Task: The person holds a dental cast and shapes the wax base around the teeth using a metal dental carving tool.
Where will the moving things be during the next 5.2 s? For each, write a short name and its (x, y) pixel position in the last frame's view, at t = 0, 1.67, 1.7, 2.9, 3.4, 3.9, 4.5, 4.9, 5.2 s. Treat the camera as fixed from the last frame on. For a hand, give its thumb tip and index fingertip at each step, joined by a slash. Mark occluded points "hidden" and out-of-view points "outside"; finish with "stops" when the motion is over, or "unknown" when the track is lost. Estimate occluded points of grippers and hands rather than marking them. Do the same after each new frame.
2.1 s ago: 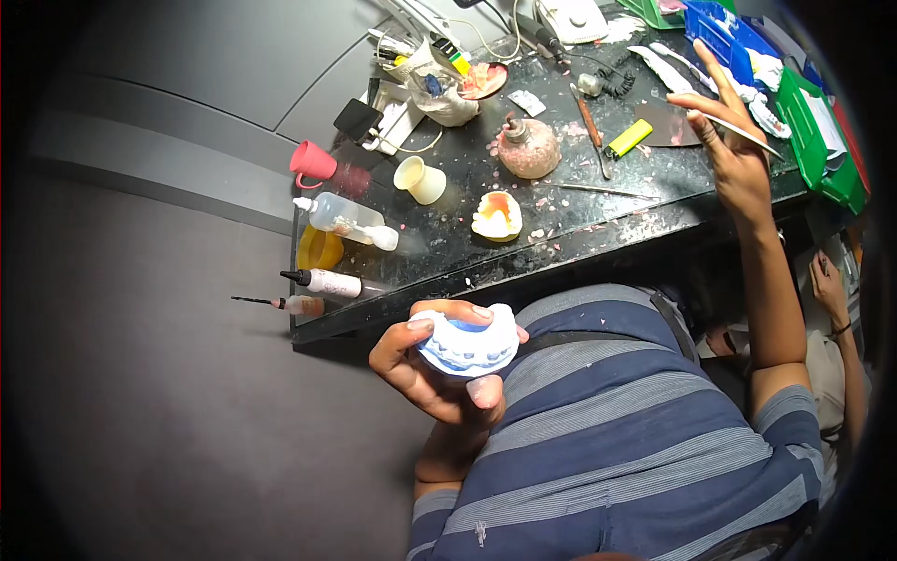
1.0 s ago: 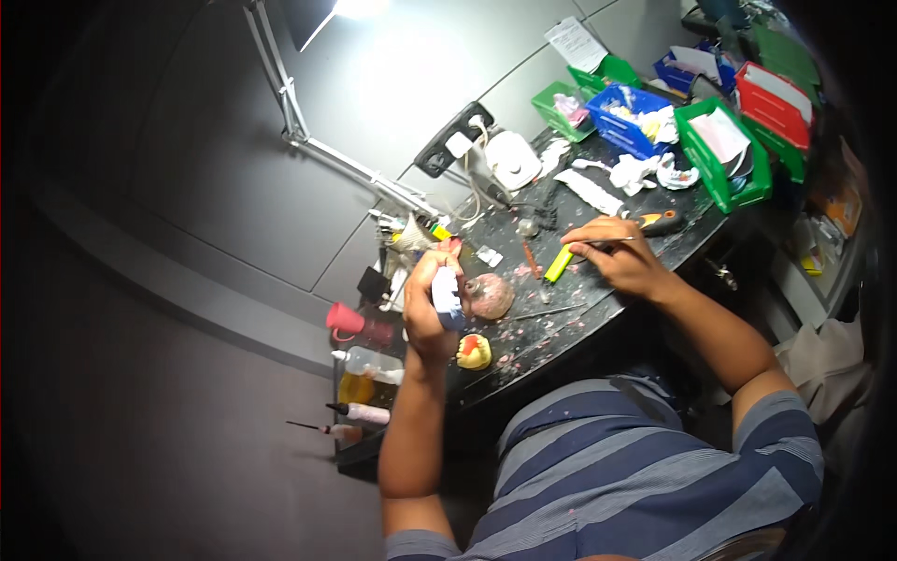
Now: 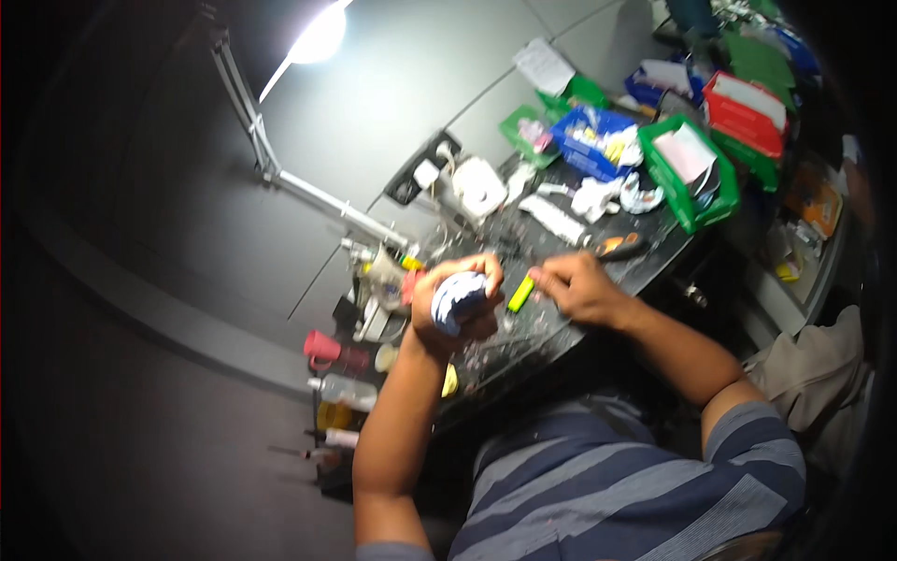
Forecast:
blue-white dental cast: (458, 302) hidden hidden hidden (841, 220) (841, 220) (841, 220) hidden hidden
yellow dental cast with pink wax and teeth: (448, 380) (448, 380) (448, 380) (414, 379) (405, 377) (393, 395) (400, 388) (400, 389) (408, 388)
left hand: (463, 255)/(484, 282) (394, 373)/(402, 379) (399, 373)/(405, 379) (442, 384)/(391, 356) (420, 381)/(401, 356) (415, 377)/(400, 373) (375, 382)/(393, 354) (376, 383)/(390, 359) (397, 382)/(396, 364)

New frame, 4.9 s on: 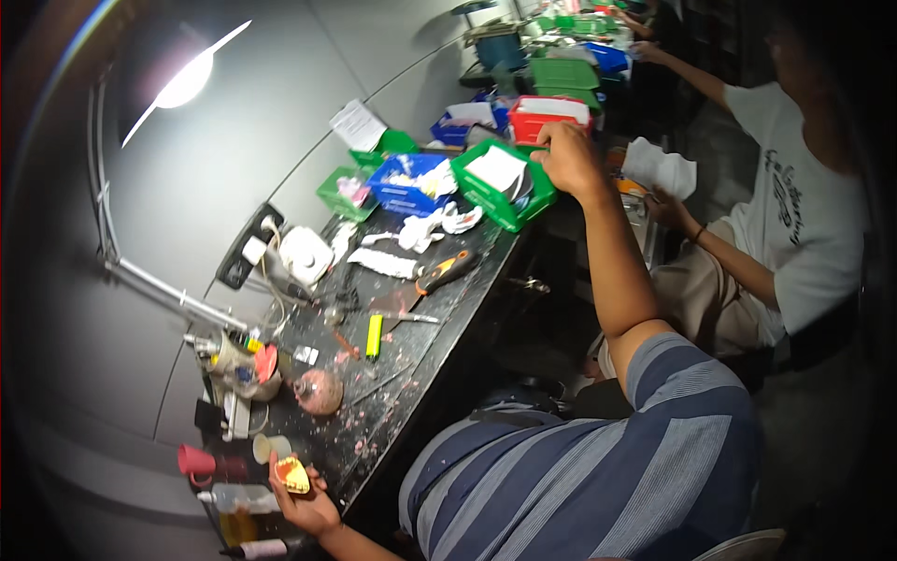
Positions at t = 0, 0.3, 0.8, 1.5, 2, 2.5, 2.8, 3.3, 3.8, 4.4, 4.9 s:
yellow dental cast with pink wax and teeth: (292, 474) (298, 470) (304, 469) (343, 500) (355, 494) (366, 500) (370, 510) (370, 510) (372, 508) (376, 509) (380, 507)
flat metal carving tool: (406, 316) (406, 316) (406, 316) (403, 307) (378, 284) (366, 433) (375, 462) (380, 468) (388, 466) stops
left hand: (265, 475)/(268, 447) (285, 467)/(277, 451) (301, 464)/(285, 452) (386, 504)/(324, 474) (396, 498)/(339, 467) (395, 491)/(340, 475) (396, 516)/(336, 470) (396, 516)/(337, 467) (394, 513)/(339, 465) (394, 515)/(345, 467) (396, 513)/(349, 467)
right hand: (534, 150)/(543, 138) (520, 167)/(530, 156) (486, 272)/(463, 230) (437, 304)/(428, 294) (405, 311)/(401, 305) (364, 450)/(354, 446) (387, 488)/(371, 480) (393, 490)/(377, 486) (396, 486)/(382, 483) stops

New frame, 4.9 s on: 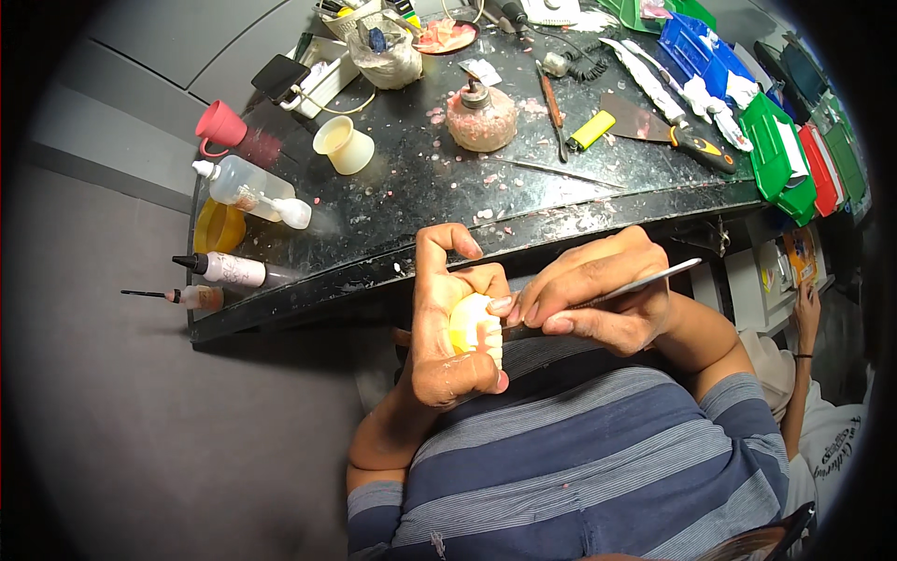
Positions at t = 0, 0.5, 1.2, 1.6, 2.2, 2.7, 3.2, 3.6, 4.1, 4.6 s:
yellow dental cast with pink wax and teeth: (475, 328) (474, 322) (476, 289) (478, 292) (483, 296) (482, 300) (465, 338) (465, 339) (464, 337) (460, 343)
flat metal carving tool: (603, 297) (606, 267) (579, 320) (589, 328) (591, 325) (612, 333) (599, 365) (597, 366) (592, 368) (593, 375)
left hand: (495, 352)/(468, 241) (499, 356)/(472, 245) (526, 295)/(471, 264) (531, 296)/(476, 270) (532, 304)/(483, 273) (519, 320)/(487, 255) (393, 281)/(471, 302) (398, 280)/(469, 311) (398, 269)/(461, 308) (390, 259)/(460, 313)
right hand: (546, 321)/(536, 313) (566, 298)/(555, 289) (533, 294)/(520, 263) (527, 303)/(515, 273) (535, 310)/(527, 280) (542, 321)/(534, 293) (525, 367)/(522, 348) (519, 365)/(518, 346) (519, 360)/(512, 338) (523, 366)/(517, 345)

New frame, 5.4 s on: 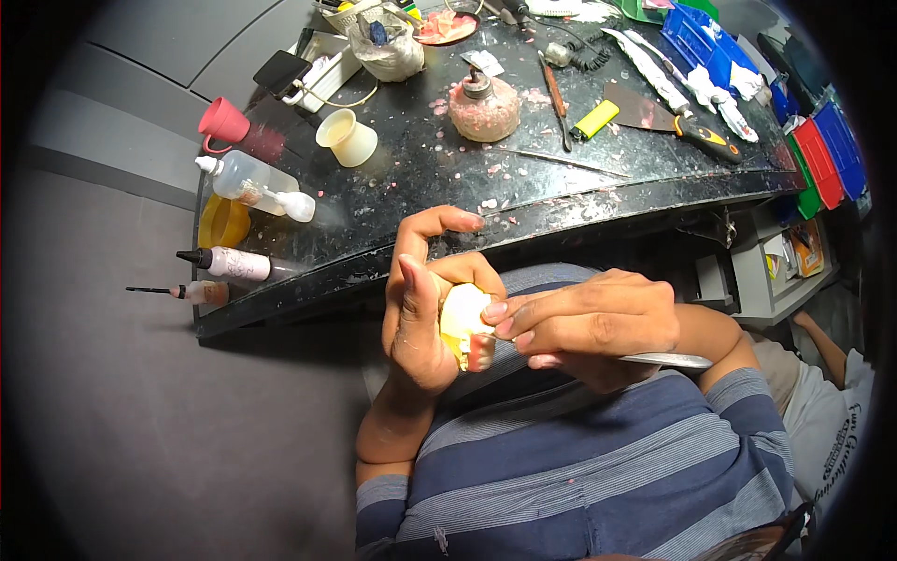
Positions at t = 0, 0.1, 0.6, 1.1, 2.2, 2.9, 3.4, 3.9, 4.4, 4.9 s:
yellow dental cast with pink wax and teeth: (467, 325) (466, 325) (464, 321) (454, 302) (464, 280) (467, 274) (462, 272) (458, 259) (455, 257) (462, 320)
flat metal carving tool: (603, 355) (602, 354) (617, 315) (615, 294) (609, 305) (608, 294) (622, 242) (670, 214) (648, 250) (612, 335)
left hand: (388, 253)/(466, 219) (388, 253)/(465, 218) (381, 253)/(451, 214) (415, 293)/(412, 222) (505, 280)/(441, 249) (504, 289)/(432, 241) (458, 269)/(421, 218) (506, 280)/(448, 213) (456, 270)/(460, 199) (421, 280)/(472, 287)
right hand: (530, 351)/(525, 333) (527, 355)/(522, 338) (558, 292)/(548, 272) (541, 308)/(533, 282) (539, 292)/(527, 267) (533, 289)/(525, 262) (568, 260)/(563, 232) (621, 230)/(601, 211) (572, 249)/(566, 225) (531, 346)/(528, 323)

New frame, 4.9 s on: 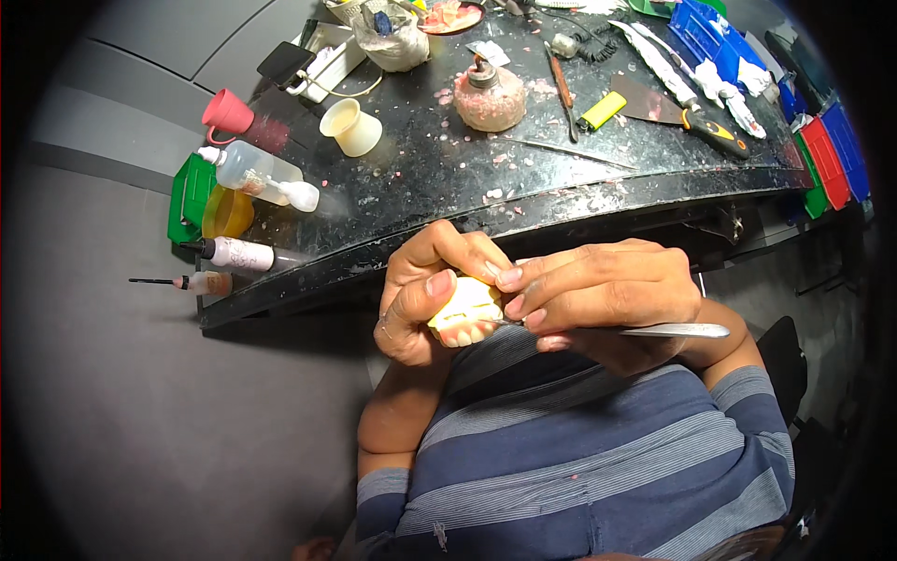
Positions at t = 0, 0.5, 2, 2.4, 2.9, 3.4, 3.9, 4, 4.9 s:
yellow dental cast with pink wax and teeth: (465, 311) (468, 321) (470, 326) (470, 326) (468, 323) (469, 320) (463, 299) (466, 296) (461, 285)
flat metal carving tool: (617, 330) (611, 335) (619, 344) (618, 349) (612, 347) (608, 349) (641, 300) (617, 304) (623, 288)
left hand: (424, 270)/(475, 278) (443, 289)/(480, 283) (441, 295)/(482, 290) (441, 297)/(480, 292) (444, 292)/(483, 290) (432, 288)/(478, 287) (434, 295)/(465, 248) (437, 295)/(461, 250) (434, 276)/(454, 235)
right hand: (535, 339)/(532, 315) (531, 349)/(529, 328) (539, 346)/(537, 332) (541, 351)/(539, 338) (536, 347)/(535, 332) (533, 342)/(532, 327) (562, 281)/(557, 270) (544, 294)/(540, 281) (547, 291)/(539, 268)

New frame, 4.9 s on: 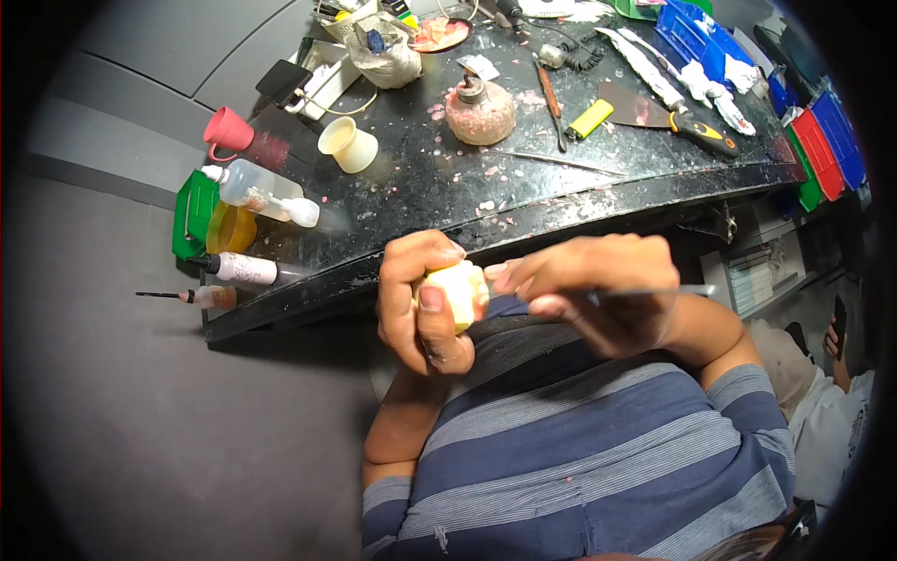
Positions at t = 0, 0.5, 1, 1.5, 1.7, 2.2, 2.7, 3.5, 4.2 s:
yellow dental cast with pink wax and teeth: (455, 295) (461, 291) (464, 326) stops
flat metal carving tool: (610, 292) (631, 265) (595, 352) (591, 356) (589, 357) (590, 357) (597, 359) stops
left hand: (429, 287)/(448, 247) (388, 274)/(463, 247) (420, 252)/(502, 307) (429, 252)/(504, 301) (430, 251)/(505, 304) (429, 253)/(501, 305) (430, 253)/(504, 308) (429, 252)/(504, 305) (423, 249)/(503, 311)
right hand: (536, 297)/(527, 276) (560, 285)/(559, 259) (524, 357)/(516, 343) (528, 347)/(515, 333) (534, 351)/(518, 332) (534, 350)/(519, 334) (530, 353)/(519, 336) stops

